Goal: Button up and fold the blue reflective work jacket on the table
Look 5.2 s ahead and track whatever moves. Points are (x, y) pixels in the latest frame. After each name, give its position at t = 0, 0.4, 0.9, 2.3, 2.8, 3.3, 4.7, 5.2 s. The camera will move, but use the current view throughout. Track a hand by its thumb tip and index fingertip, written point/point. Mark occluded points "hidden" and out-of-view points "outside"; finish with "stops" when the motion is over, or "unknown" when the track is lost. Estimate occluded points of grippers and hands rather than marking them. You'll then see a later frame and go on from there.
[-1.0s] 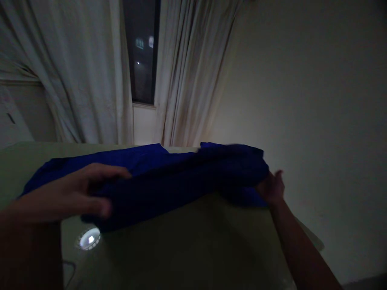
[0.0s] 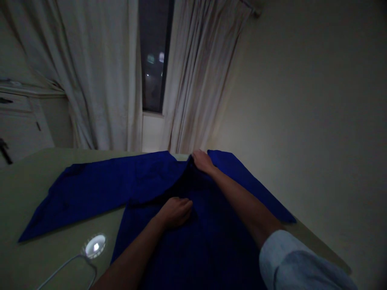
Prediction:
blue reflective work jacket: (190, 222) (191, 220) (195, 218) (192, 218) (186, 215) (191, 220) (197, 238) (190, 218)
left hand: (189, 209)/(188, 209) (188, 210)/(185, 212) (188, 209)/(184, 213) (183, 200)/(181, 189) (179, 180)/(176, 173) (179, 177)/(177, 172) outside unknown
right hand: (187, 154)/(187, 156) (161, 177)/(163, 165) (253, 153)/(254, 149) (187, 176)/(188, 169) (182, 168)/(181, 169) (199, 168)/(196, 168) (230, 251)/(222, 240) (188, 172)/(189, 167)

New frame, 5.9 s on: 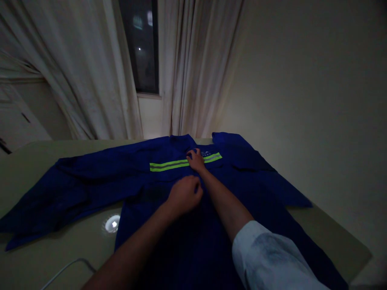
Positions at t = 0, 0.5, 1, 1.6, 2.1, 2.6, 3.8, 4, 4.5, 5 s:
blue reflective work jacket: (195, 208) (196, 211) (204, 224) (203, 223) (211, 221) (210, 217) (214, 215) (214, 214) stops
left hand: (197, 189)/(197, 189) (189, 173)/(186, 163) (188, 173)/(185, 164) (186, 171)/(185, 163) outside/(237, 250) outside/(239, 246) outside outside outside outside
right hand: (188, 157)/(187, 154) (189, 158)/(188, 158) (206, 188)/(204, 187) outside outside outside outside outside outside outside

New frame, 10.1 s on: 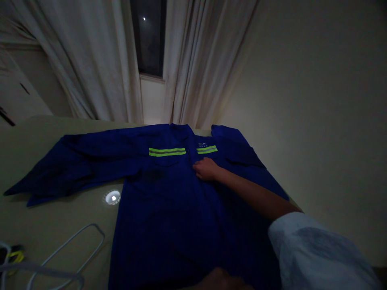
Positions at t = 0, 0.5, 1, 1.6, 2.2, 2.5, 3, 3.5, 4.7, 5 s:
blue reflective work jacket: (193, 197) (195, 198) (190, 194) (189, 191) (196, 193) (196, 195) (196, 195) (194, 193) (184, 178) (184, 178)
right hand: (197, 172)/(197, 171) (191, 154)/(190, 153) (192, 156)/(193, 150) (199, 177)/(203, 165) (231, 286)/(228, 270) outside/(225, 288) outside (227, 279)/(225, 287) (182, 143)/(180, 142) (181, 144)/(180, 144)

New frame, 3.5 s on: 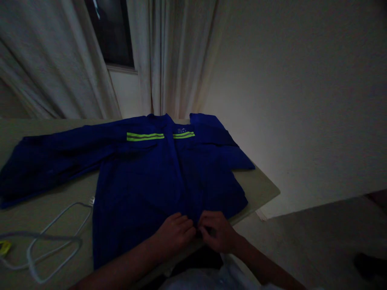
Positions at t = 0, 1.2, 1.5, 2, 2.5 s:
blue reflective work jacket: (172, 173) (166, 164) stops
left hand: (196, 237)/(190, 236) (161, 172)/(165, 166) stops
right hand: (201, 228)/(199, 233) (162, 133)/(160, 132) (161, 134)/(159, 134) (156, 135)/(155, 137) (164, 117)/(166, 113)

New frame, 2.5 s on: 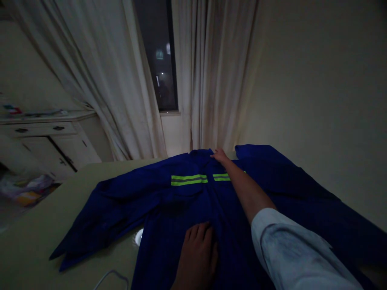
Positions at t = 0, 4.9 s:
left hand: (212, 242)/(216, 231) (171, 184)/(170, 175)

